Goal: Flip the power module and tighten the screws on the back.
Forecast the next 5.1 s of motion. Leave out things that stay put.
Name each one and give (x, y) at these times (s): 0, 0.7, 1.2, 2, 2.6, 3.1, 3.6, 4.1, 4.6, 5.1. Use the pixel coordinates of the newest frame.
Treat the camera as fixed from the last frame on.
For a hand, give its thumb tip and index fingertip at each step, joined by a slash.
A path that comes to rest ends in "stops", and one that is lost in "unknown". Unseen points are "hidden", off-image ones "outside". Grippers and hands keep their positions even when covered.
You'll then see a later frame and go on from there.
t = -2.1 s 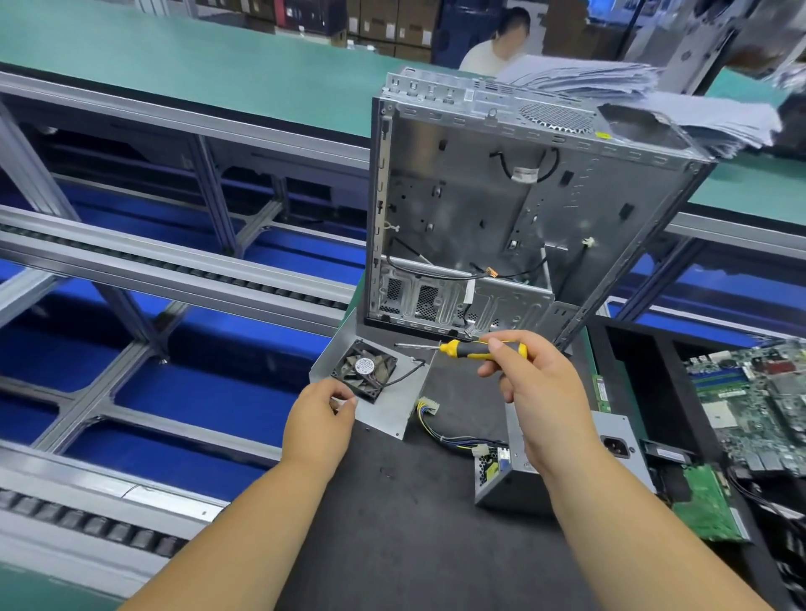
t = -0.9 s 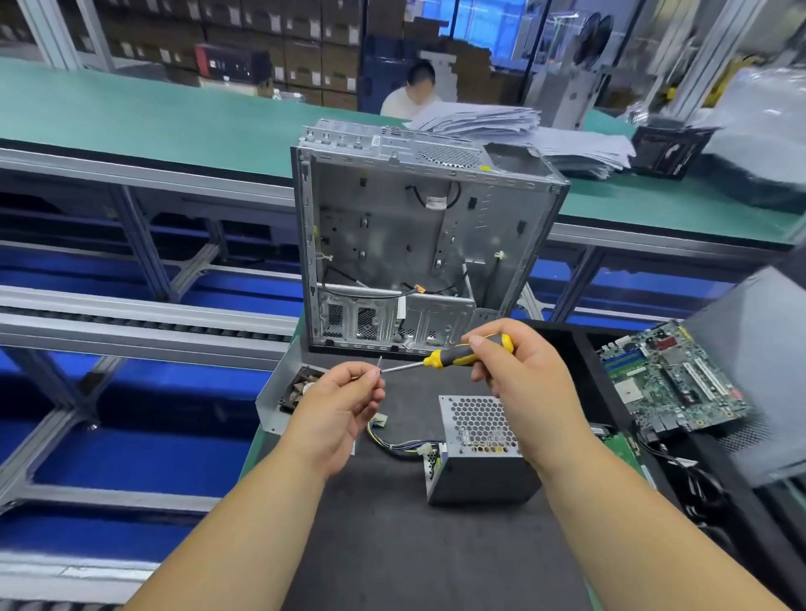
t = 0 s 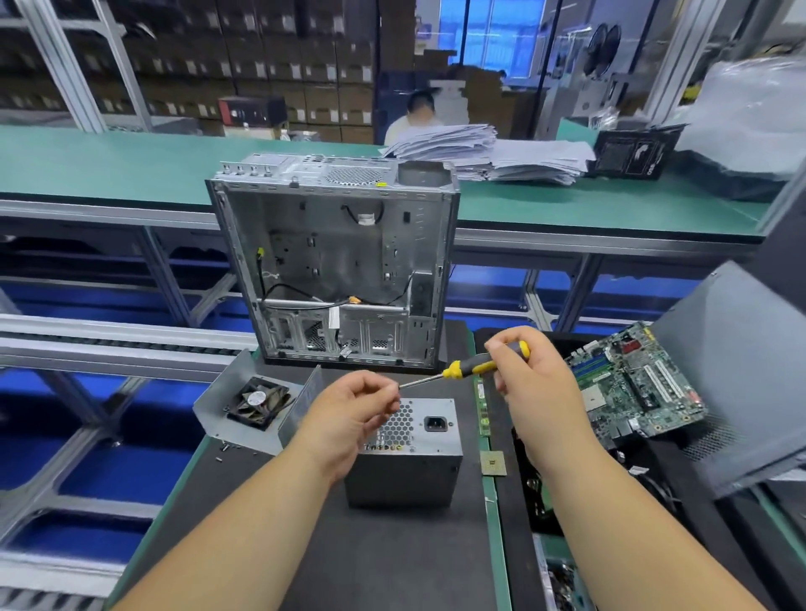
yellow and black screwdriver: (462, 368) (483, 362) (446, 375) (426, 373) (422, 376) (424, 380) (422, 376) stops
small metal screw: (398, 387) (422, 398) (424, 418) stops
left hand: (397, 390)/(395, 389) (424, 402)/(425, 395) (411, 411)/(424, 409) (412, 425)/(418, 418) (404, 426)/(420, 420) stops
right hand: (492, 342)/(487, 351) (501, 340)/(507, 319) (445, 355)/(445, 326) (419, 355)/(413, 330) (400, 346)/(420, 343) (416, 346)/(405, 324) (413, 348)/(394, 308) (410, 347)/(392, 307) (413, 349)/(391, 311) (412, 352)/(393, 326)

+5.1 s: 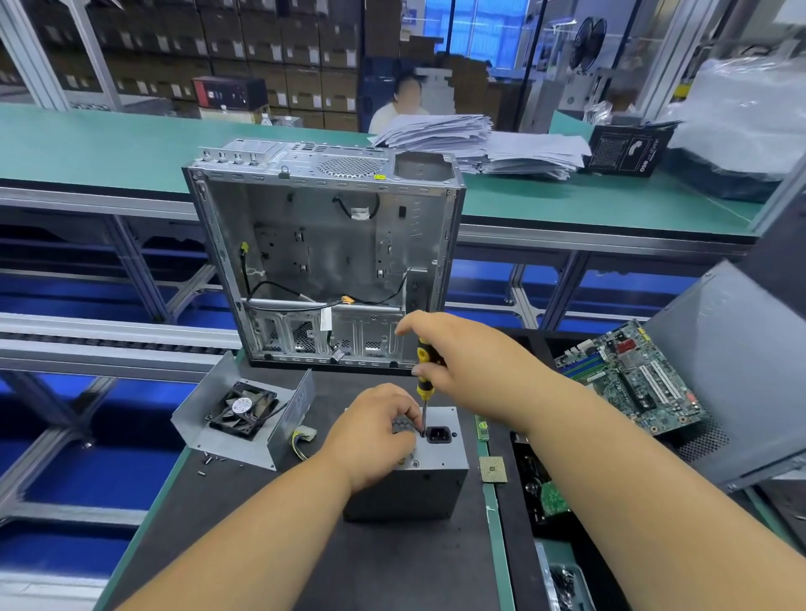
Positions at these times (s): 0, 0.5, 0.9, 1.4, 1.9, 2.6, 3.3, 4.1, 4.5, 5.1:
right hand: (416, 361)/(396, 333) (414, 363)/(395, 333) (414, 375)/(392, 331) (418, 371)/(406, 327) (418, 372)/(404, 334) (409, 359)/(430, 359) (428, 361)/(411, 330) (428, 359)/(400, 318) (430, 361)/(401, 306) (426, 372)/(411, 306)

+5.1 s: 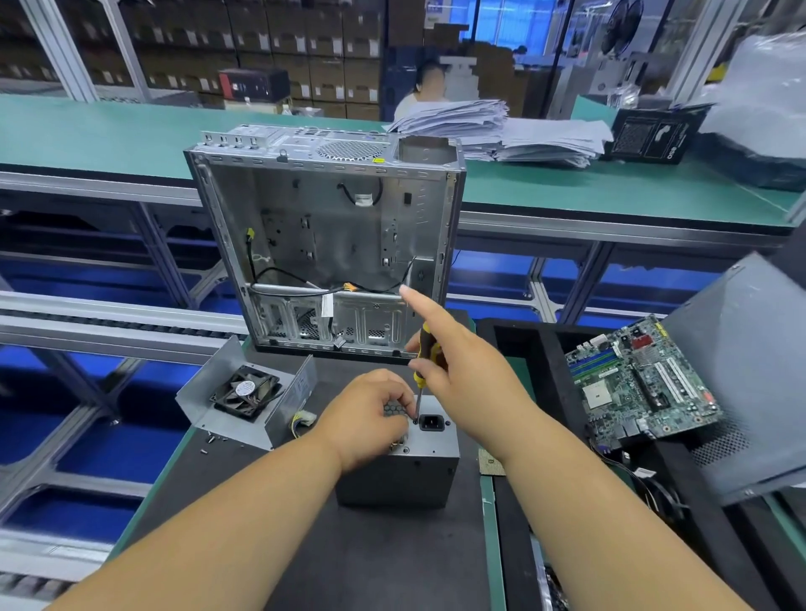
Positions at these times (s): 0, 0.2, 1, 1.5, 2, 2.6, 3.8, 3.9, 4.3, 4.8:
yellow and black screwdriver: (419, 377) (422, 376) (421, 374) (417, 376) (413, 374) (415, 372) (466, 388) (461, 388) (467, 378) (460, 418)
grey metal power supply unit: (401, 455) (401, 455) (402, 455) (402, 455) (403, 456) (402, 454) (399, 450) (397, 451) (405, 432) (406, 437)
left hand: (398, 424)/(414, 419) (398, 422)/(414, 420) (399, 422)/(414, 419) (398, 421)/(413, 418) (400, 421)/(413, 419) (398, 423)/(413, 420) (402, 411)/(402, 393) (389, 407)/(379, 400) (388, 415)/(375, 401) (385, 456)/(369, 443)
right hand: (416, 358)/(399, 289) (415, 353)/(404, 320) (413, 355)/(402, 304) (408, 361)/(391, 302) (407, 361)/(389, 301) (406, 359)/(401, 329) (449, 393)/(452, 403) (445, 394)/(450, 405) (443, 386)/(455, 399) (439, 443)/(444, 442)

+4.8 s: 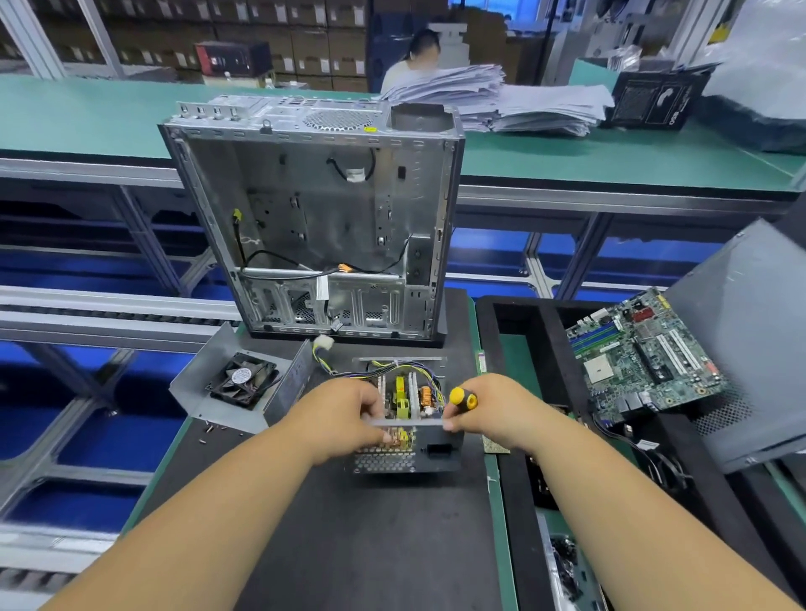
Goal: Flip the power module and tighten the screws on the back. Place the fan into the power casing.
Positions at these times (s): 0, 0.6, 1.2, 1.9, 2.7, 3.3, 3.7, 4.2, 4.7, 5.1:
yellow and black screwdriver: (463, 399) (467, 368) (342, 350) (354, 327) (347, 347) (375, 344) (427, 382) (434, 410) (429, 433) (426, 427)
grey metal power supply unit: (408, 420) (406, 432) stops
black cooling fan: (242, 379) (242, 379) (242, 379) (247, 368) (223, 309) (309, 365) (369, 411) (384, 434) (380, 453) (382, 458)
left hand: (388, 440)/(372, 427) (374, 441)/(363, 447) (225, 405)/(229, 401) (257, 384)/(232, 353) (246, 328)/(195, 280) (328, 402)/(291, 317) (333, 380)/(345, 378) (354, 421)/(358, 419) (359, 436)/(354, 450) (350, 435)/(349, 451)
right hand: (443, 425)/(448, 424) (440, 364)/(463, 390) (353, 321)/(336, 343) (351, 354)/(342, 327) (317, 344)/(312, 346) (330, 360)/(349, 357) (393, 403)/(402, 384) (405, 433)/(411, 414) (402, 443)/(417, 440) (402, 433)/(426, 441)

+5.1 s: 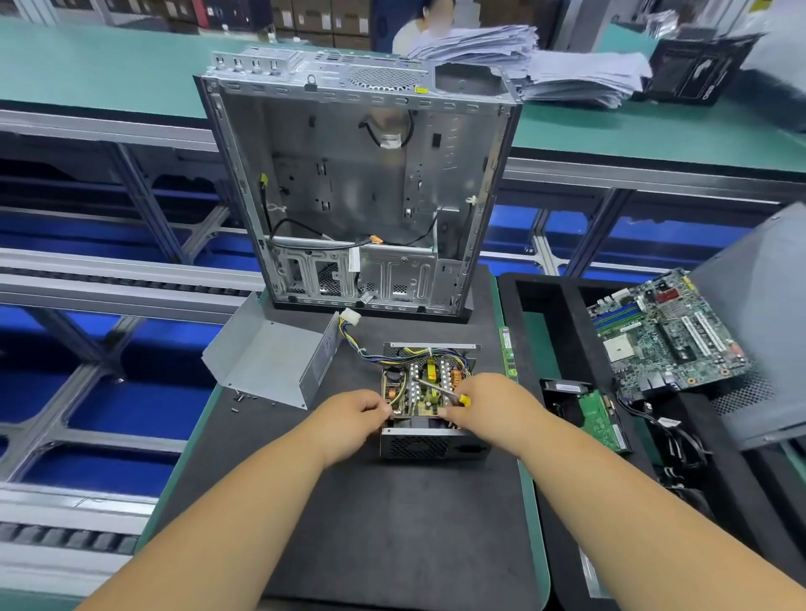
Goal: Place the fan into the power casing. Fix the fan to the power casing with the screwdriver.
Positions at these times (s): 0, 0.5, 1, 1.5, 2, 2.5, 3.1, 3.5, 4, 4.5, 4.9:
yellow and black screwdriver: (463, 401) (417, 350) (352, 350) (334, 351) (309, 339) (301, 348) (339, 359) (397, 380) (477, 364) (534, 361) (508, 351)
black cooling fan: (419, 430) (411, 428) (411, 428) (411, 428) (411, 428) (411, 428) (411, 428) (411, 428) (418, 429) (426, 430) (421, 396)
small metal screw: hidden hidden (215, 411) (234, 403) (256, 359) (263, 359) (291, 361) (341, 352) (432, 312) (486, 299) (469, 292)
left hand: (387, 407)/(386, 422) (282, 393)/(294, 390) (222, 416)/(217, 405) (238, 402)/(228, 408) (247, 363)/(253, 359) (258, 356)/(266, 356) (286, 363)/(287, 360) (346, 358)/(346, 342) (428, 444)/(432, 411) (437, 406)/(442, 396) (437, 363)/(447, 365)
right hand: (439, 406)/(464, 414) (421, 365)/(413, 352) (365, 363)/(346, 348) (343, 359)/(327, 344) (320, 340)/(321, 335) (315, 344)/(314, 345) (353, 357)/(353, 359) (410, 392)/(401, 384) (487, 378)/(481, 378) (518, 384)/(522, 379) (496, 373)/(508, 377)

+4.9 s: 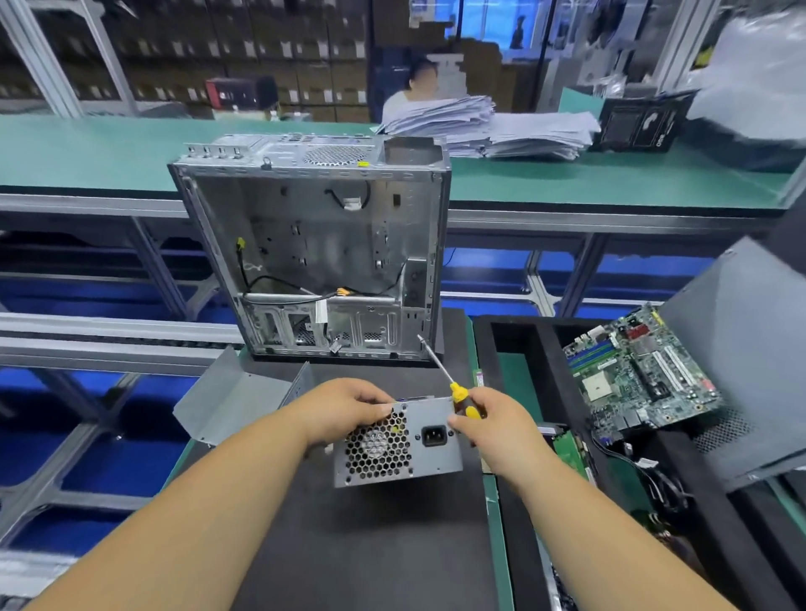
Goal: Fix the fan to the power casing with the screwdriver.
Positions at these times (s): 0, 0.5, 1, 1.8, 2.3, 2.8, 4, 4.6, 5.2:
yellow and black screwdriver: (460, 394) (460, 390) (461, 393) (459, 357) (446, 347) (456, 354) (478, 331) (436, 303) (435, 316)
grey metal power supply unit: (398, 441) (400, 438) (400, 440) (401, 428) (399, 422) (401, 418) (395, 431) (384, 431) (384, 431)
black cooling fan: (375, 443) (373, 437) (374, 440) (376, 425) (377, 421) (378, 410) (375, 408) (366, 411) (366, 411)
small metal screw: (419, 338) (423, 333) (424, 336) (405, 347) (394, 339) hidden hidden (415, 349) (390, 351)
left hand: (390, 409)/(400, 410) (385, 405)/(406, 402) (386, 408)/(407, 403) (385, 397)/(404, 395) (385, 390)/(403, 389) (387, 383)/(400, 382) (382, 384)/(387, 392) (417, 345)/(420, 363) (388, 353)/(395, 354)
right hand: (449, 417)/(459, 421) (449, 411)/(456, 414) (448, 413)/(454, 416) (471, 365)/(472, 358) (456, 351)/(454, 343) (446, 383)/(449, 355) (457, 369)/(474, 332) (416, 354)/(431, 304) (449, 325)/(440, 317)

